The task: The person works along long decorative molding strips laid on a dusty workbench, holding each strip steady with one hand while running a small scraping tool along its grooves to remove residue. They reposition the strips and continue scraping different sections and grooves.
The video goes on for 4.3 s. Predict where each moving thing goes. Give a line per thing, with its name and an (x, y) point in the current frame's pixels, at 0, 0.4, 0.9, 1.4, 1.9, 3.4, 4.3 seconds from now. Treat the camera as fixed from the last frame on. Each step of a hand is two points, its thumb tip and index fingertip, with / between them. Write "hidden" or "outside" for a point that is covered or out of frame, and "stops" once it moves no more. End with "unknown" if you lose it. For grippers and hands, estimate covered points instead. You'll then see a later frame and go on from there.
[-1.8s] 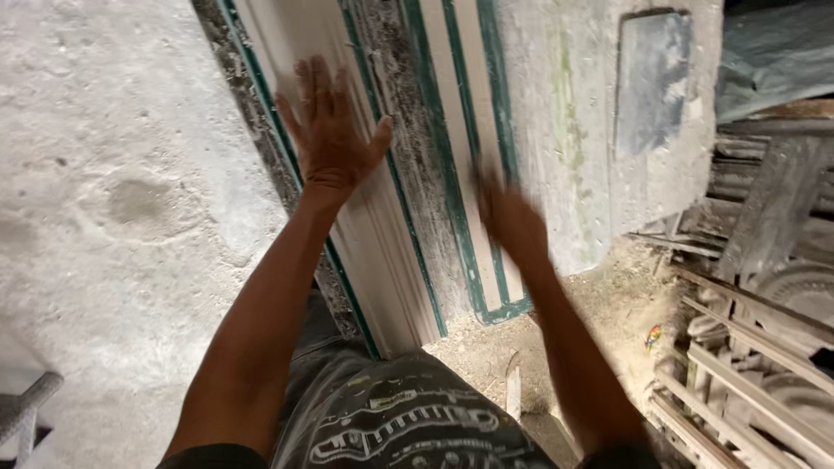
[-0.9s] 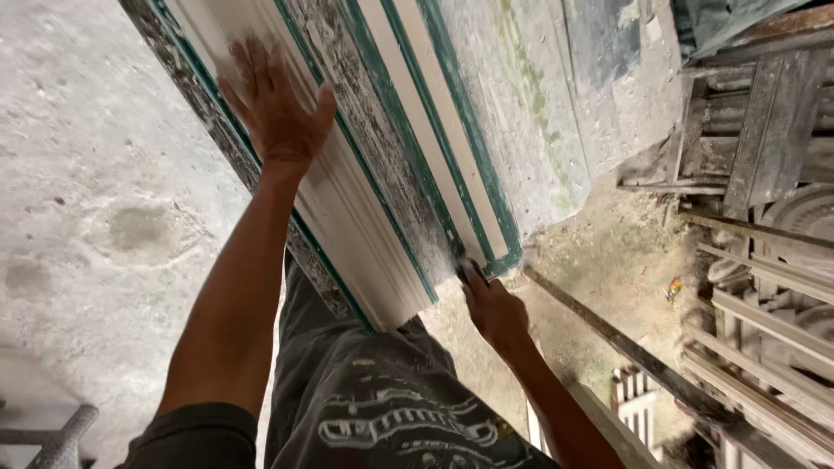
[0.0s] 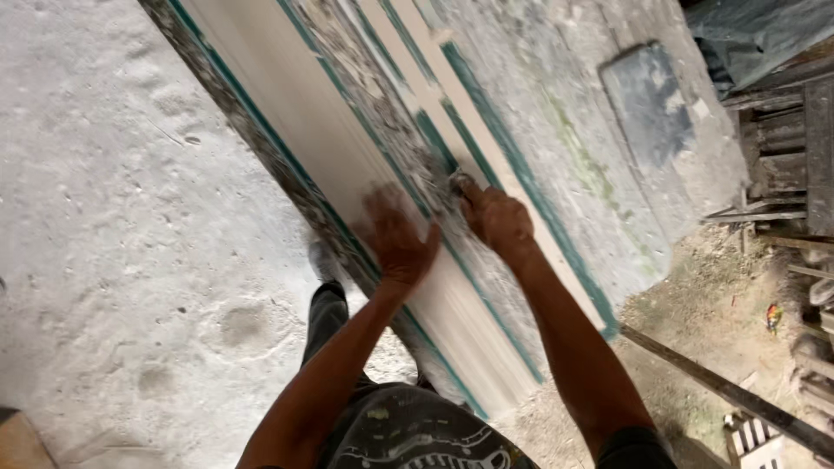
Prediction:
small scraping tool with red handle: (463, 186) (417, 92) (437, 141) outside (386, 63) (432, 54) (410, 4)
left hand: (436, 215)/(391, 185) (352, 88)/(300, 47) (354, 100)/(304, 58) (368, 131)/(330, 86) outside outside outside
right hand: (464, 206)/(470, 184) (420, 110)/(427, 97) (436, 163)/(440, 140) outside (387, 77)/(396, 60) (433, 65)/(440, 55) (413, 15)/(422, 9)

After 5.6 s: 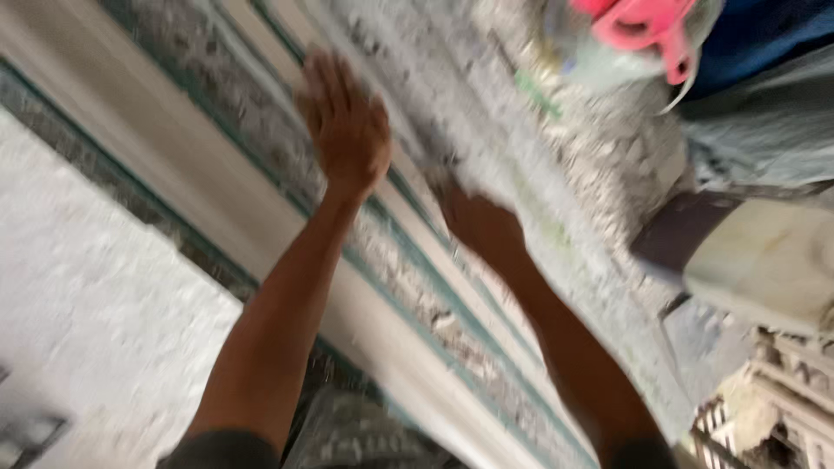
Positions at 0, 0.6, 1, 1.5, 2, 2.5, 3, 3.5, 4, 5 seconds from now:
small scraping tool with red handle: (443, 186) (455, 203) (494, 200) (446, 171) (550, 352) (506, 290) (462, 318) (525, 381) (549, 383) (498, 293)
left hand: (376, 88)/(341, 50) (367, 91)/(339, 56) (370, 91)/(343, 52) (366, 102)/(337, 62) (346, 103)/(308, 61) (382, 144)/(355, 102) (376, 144)/(346, 99) (362, 173)/(313, 111) (414, 228)/(377, 181) (382, 229)/(357, 182)
right hand: (443, 199)/(449, 181) (455, 223)/(458, 200) (473, 202)/(470, 184) (450, 199)/(460, 183) (545, 369)/(550, 353) (492, 290)/(468, 264) (446, 326)/(444, 310) (522, 397)/(525, 371) (535, 388)/(540, 359) (494, 313)/(495, 289)

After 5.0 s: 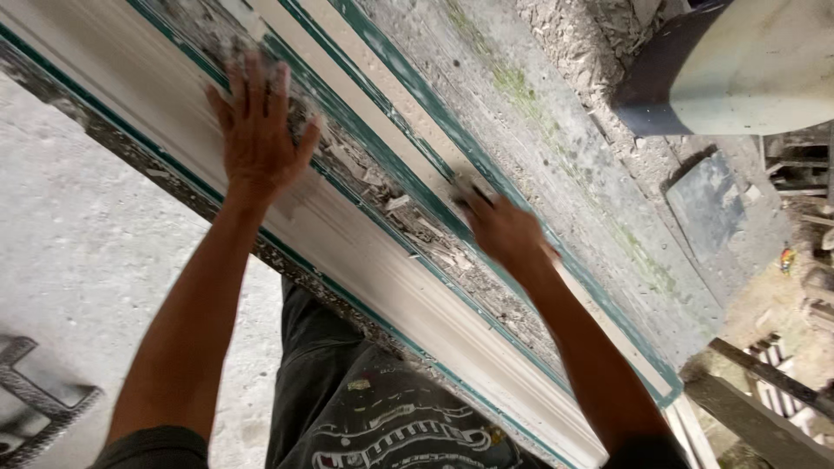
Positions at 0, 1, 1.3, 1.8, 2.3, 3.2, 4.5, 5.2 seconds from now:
small scraping tool with red handle: (469, 191) (522, 291) (534, 300) (518, 297) (440, 224) (499, 277) (454, 191) (501, 232)
left hand: (315, 118)/(278, 65) (296, 138)/(256, 85) (294, 135)/(254, 82) (288, 136)/(244, 81) (294, 134)/(250, 77) (375, 155)/(353, 96) (347, 123)/(316, 70) (345, 124)/(318, 69)
right hand: (467, 214)/(466, 189) (515, 306)/(522, 291) (536, 308)/(527, 289) (518, 311)/(516, 300) (444, 248)/(450, 232) (499, 299)/(505, 274) (452, 204)/(452, 174) (501, 247)/(506, 226)

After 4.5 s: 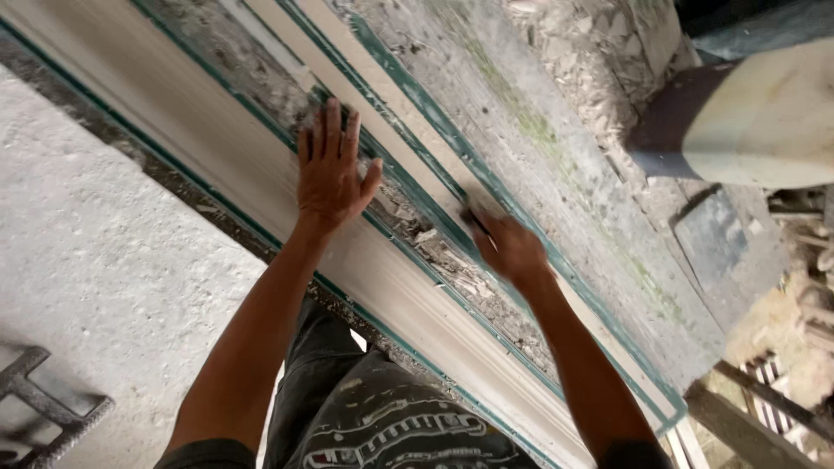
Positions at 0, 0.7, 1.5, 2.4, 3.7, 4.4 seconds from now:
small scraping tool with red handle: (474, 220) (516, 257) (483, 222) (506, 242) (410, 124) (429, 130)
left hand: (377, 157)/(351, 109) (375, 158)/(353, 109) (372, 151)/(349, 107) (373, 159)/(351, 112) (395, 183)/(373, 140) (255, 26)/outside
right hand: (473, 233)/(473, 204) (516, 272)/(521, 251) (481, 235)/(481, 211) (505, 263)/(507, 240) (410, 144)/(411, 120) (427, 154)/(431, 131)

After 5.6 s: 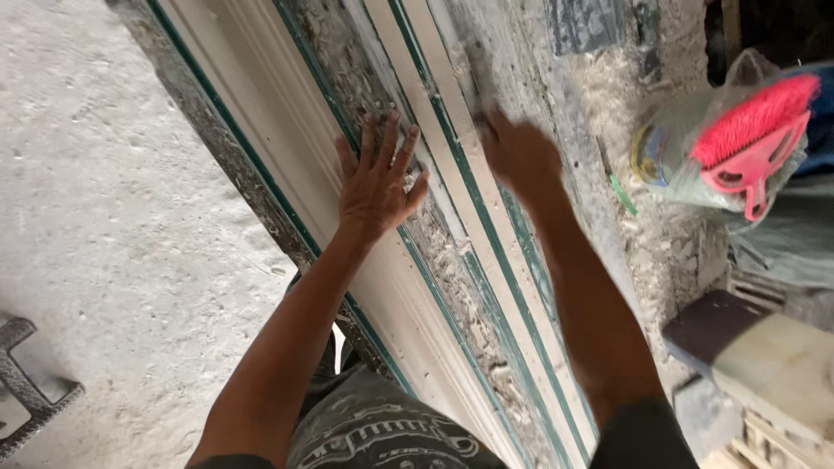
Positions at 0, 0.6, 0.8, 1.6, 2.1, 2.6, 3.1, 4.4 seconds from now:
small scraping tool with red handle: (485, 122) (454, 47) (503, 166) (456, 27) (524, 167) (569, 329) (471, 254) (435, 172)
left hand: (422, 173)/(412, 127) (426, 178)/(418, 133) (437, 181)/(422, 136) (437, 185)/(428, 139) (439, 192)/(428, 144) (433, 186)/(425, 140) (422, 169)/(416, 131) (414, 177)/(402, 141)
right hand: (484, 132)/(492, 117) (454, 51)/(461, 44) (498, 168)/(509, 144) (449, 23)/(459, 19) (514, 153)/(514, 155) (565, 321)/(564, 317) (471, 272)/(482, 247) (435, 182)/(446, 165)

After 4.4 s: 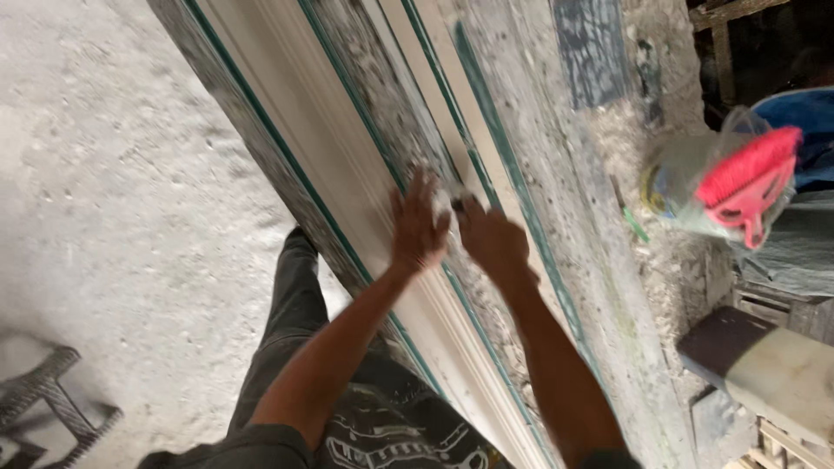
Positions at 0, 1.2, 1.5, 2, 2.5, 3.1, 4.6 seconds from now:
small scraping tool with red handle: (461, 207) (438, 151) (399, 39) (472, 153) (505, 247) (497, 235) (452, 150)
left hand: (445, 214)/(433, 181) (338, 67)/(289, 22) (338, 65)/(290, 20) (340, 64)/(292, 18) (336, 64)/(287, 19) (329, 68)/(282, 24) outside
right hand: (462, 217)/(471, 201) (432, 168)/(444, 144) (404, 56)/(412, 43) (467, 160)/(477, 138) (497, 252)/(503, 223) (491, 244)/(497, 226) (445, 160)/(458, 142)

